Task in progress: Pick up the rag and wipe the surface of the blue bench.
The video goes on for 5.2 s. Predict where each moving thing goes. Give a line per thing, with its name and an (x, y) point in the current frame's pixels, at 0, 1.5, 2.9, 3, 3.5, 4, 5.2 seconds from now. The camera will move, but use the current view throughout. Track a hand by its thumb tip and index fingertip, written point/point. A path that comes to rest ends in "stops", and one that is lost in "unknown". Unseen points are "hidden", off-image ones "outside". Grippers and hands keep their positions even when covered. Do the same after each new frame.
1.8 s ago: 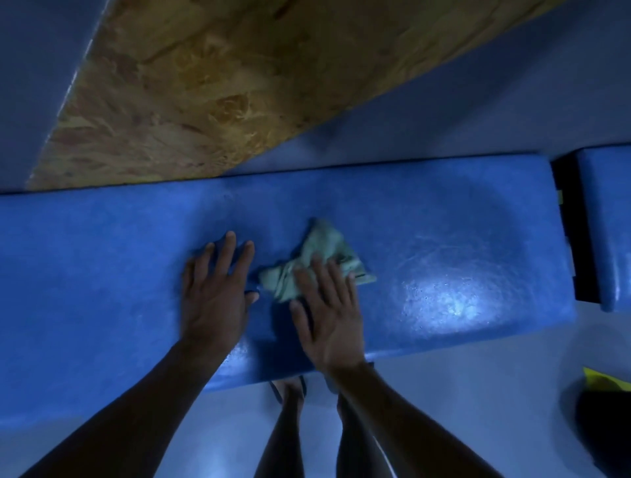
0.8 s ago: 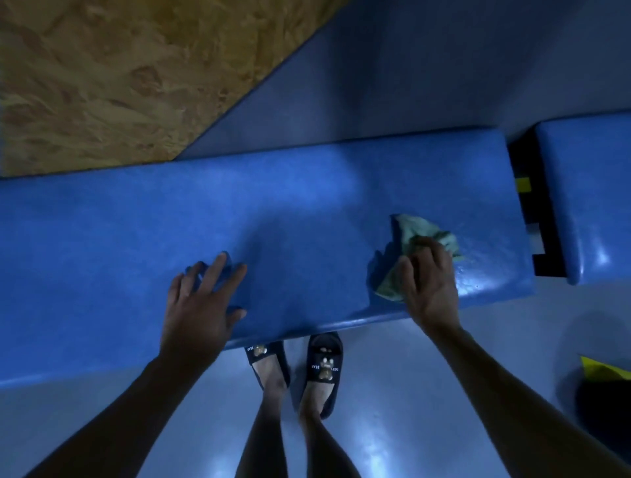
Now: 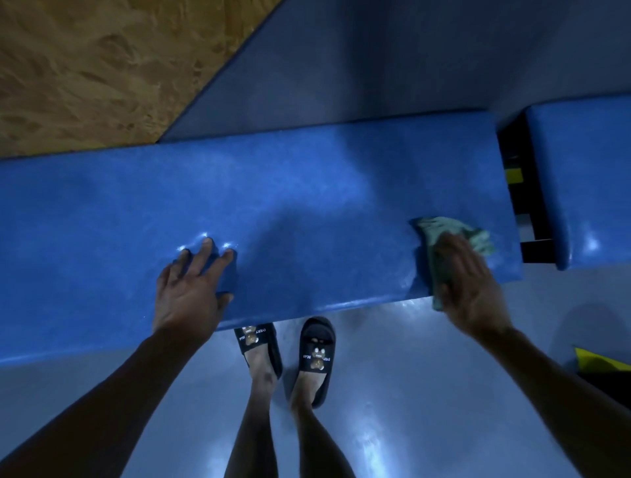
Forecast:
light green rag: (451, 248) (405, 234) (309, 253) (293, 261) (308, 242) (189, 248) (191, 158)
left hand: (229, 290)/(227, 244) (155, 305)/(151, 258) (113, 317)/(116, 271) (113, 317)/(116, 271) (115, 317)/(117, 272) (107, 327)/(114, 277) (103, 303)/(108, 224)
right hand: (441, 271)/(442, 248) (392, 259)/(399, 234) (297, 281)/(311, 253) (266, 291)/(289, 262) (302, 278)/(306, 238) (205, 278)/(186, 252) (195, 194)/(181, 167)

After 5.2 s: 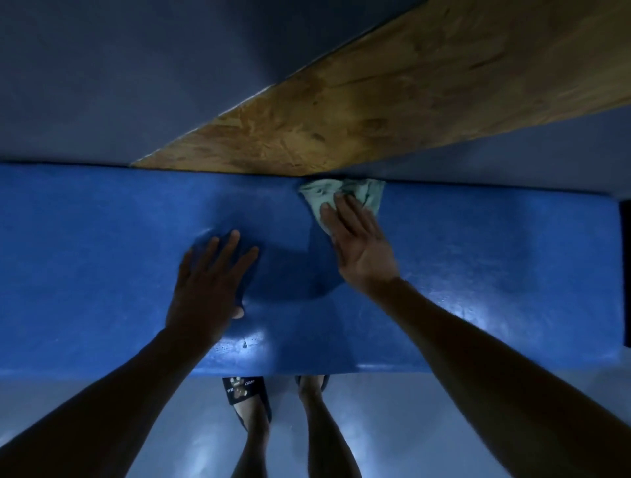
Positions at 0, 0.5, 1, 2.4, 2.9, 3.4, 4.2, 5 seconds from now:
light green rag: (342, 202) (373, 200) (442, 199) (348, 194) (240, 226) (215, 252) (294, 273) (370, 307)
left hand: (233, 331)/(250, 254) (236, 329)/(250, 252) (234, 328)/(249, 252) (164, 293)/(175, 234) (166, 288)/(173, 234) (166, 285)/(172, 232) (166, 282)/(173, 231) (153, 329)/(155, 290)
right hand: (338, 239)/(329, 208) (350, 237)/(351, 203) (429, 232)/(429, 202) (338, 228)/(335, 194) (264, 273)/(233, 238) (207, 311)/(191, 263) (296, 320)/(285, 280) (354, 349)/(359, 310)

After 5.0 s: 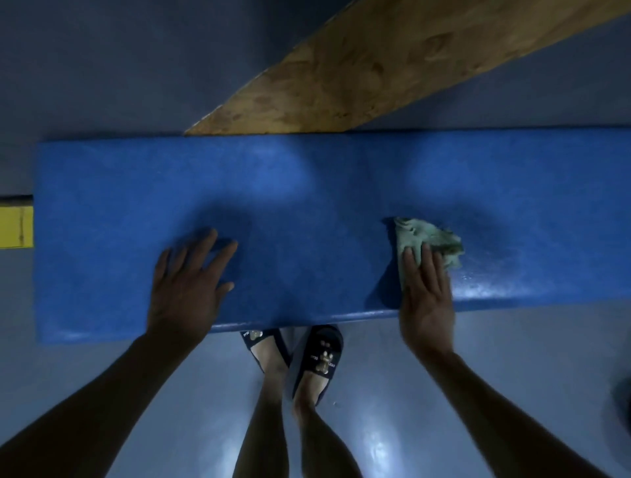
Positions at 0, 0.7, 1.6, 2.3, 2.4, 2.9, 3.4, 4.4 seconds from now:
light green rag: (426, 245) (436, 274) (281, 283) (220, 286) (236, 283) (232, 249) (243, 209) (323, 152)
left hand: (225, 281)/(225, 243) (213, 308)/(217, 266) (125, 313)/(131, 265) (130, 316)/(137, 264) (130, 316)/(136, 263) (128, 283)/(126, 221) (124, 287)/(128, 225) (119, 298)/(128, 233)
right hand: (415, 286)/(415, 251) (422, 315)/(425, 278) (259, 328)/(263, 289) (226, 336)/(202, 299) (268, 326)/(232, 296) (225, 301)/(214, 261) (217, 253)/(227, 215) (309, 185)/(317, 155)

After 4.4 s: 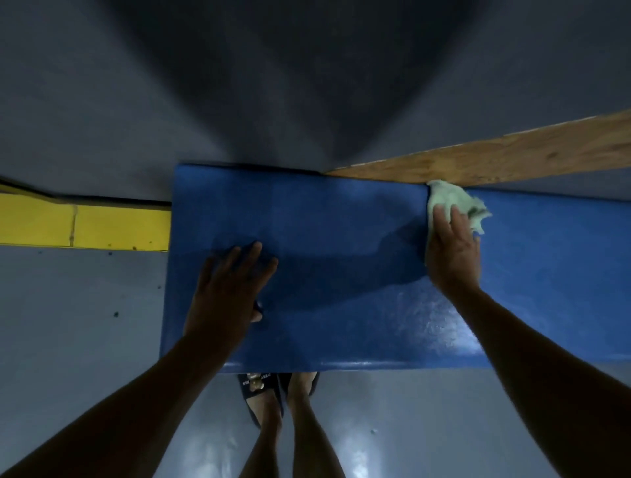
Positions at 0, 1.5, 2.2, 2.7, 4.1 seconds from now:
light green rag: (455, 208) (454, 208) (396, 198) (309, 187) (385, 258)
left hand: (251, 330)/(264, 266) (253, 331)/(266, 262) (187, 291)/(191, 226) (189, 289)/(191, 227) (196, 285)/(195, 226)
right hand: (438, 237)/(443, 208) (423, 223)/(436, 205) (377, 225)/(383, 200) (325, 228)/(308, 193) (372, 300)/(376, 264)

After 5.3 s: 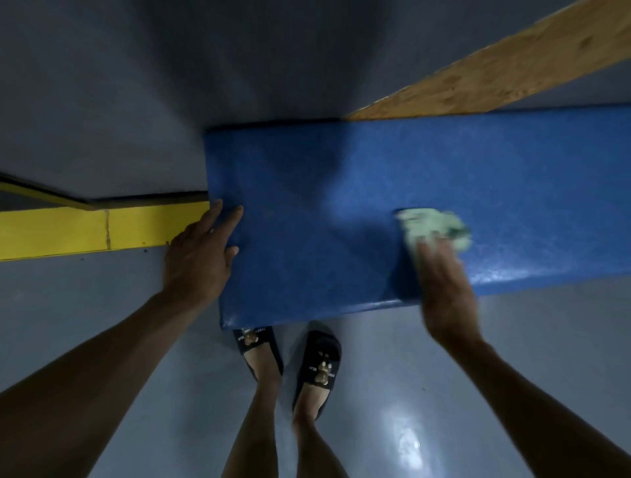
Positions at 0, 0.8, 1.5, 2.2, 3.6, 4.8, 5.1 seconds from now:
light green rag: (432, 234) (452, 260) (384, 249) (361, 246) (253, 185) (290, 134) (238, 163)
left hand: (233, 247)/(233, 208) (218, 296)/(230, 261) (192, 312)/(203, 278) (166, 305)/(183, 275) (194, 260)/(214, 230) (199, 255)/(216, 229) (196, 253)/(214, 227)
right hand: (441, 284)/(429, 245) (442, 310)/(443, 267) (378, 282)/(381, 253) (341, 280)/(354, 243) (236, 230)/(242, 192) (274, 162)/(282, 139) (244, 204)/(232, 175)

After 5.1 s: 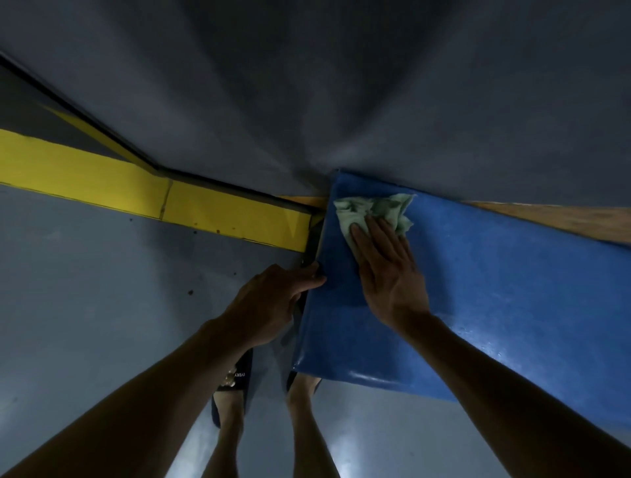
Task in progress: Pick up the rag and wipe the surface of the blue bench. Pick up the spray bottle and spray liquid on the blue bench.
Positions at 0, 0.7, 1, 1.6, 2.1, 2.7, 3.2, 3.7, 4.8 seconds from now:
light green rag: (372, 220) (340, 235) (346, 198) (340, 210) (326, 246) (336, 352) (355, 336) (560, 385) hidden
left hand: (297, 290)/(323, 270) (301, 296)/(329, 274) (285, 298)/(311, 279) (258, 322)/(284, 320) (242, 337)/(268, 340) (238, 361)/(268, 365) (287, 363)/(311, 361) (451, 405)/(471, 403) unknown
right hand: (365, 262)/(359, 227) (346, 274)/(329, 245) (341, 237)/(332, 208) (330, 253)/(321, 227) (326, 282)/(315, 251) (369, 395)/(328, 369) (344, 393)/(334, 343) (553, 434)/(545, 390) unknown

